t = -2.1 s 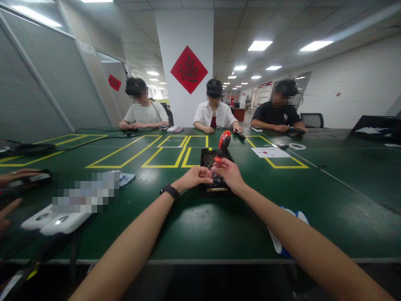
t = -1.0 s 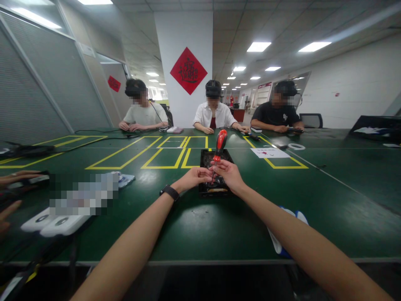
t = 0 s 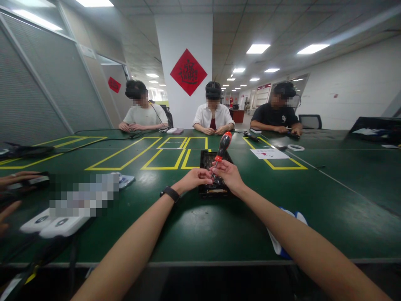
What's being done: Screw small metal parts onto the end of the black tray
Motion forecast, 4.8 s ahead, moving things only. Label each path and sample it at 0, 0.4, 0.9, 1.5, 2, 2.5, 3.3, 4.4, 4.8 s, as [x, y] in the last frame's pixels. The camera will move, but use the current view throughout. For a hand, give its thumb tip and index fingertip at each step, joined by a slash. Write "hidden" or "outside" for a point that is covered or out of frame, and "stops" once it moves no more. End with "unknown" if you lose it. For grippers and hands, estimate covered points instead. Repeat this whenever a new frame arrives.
right hand: [214, 170]/[213, 164] [215, 168]/[212, 167] [215, 168]/[213, 166] [214, 170]/[215, 167] [222, 162]/[217, 156] [220, 163]/[219, 160] [221, 162]/[218, 158] [221, 163]/[218, 159] [222, 162]/[215, 159]

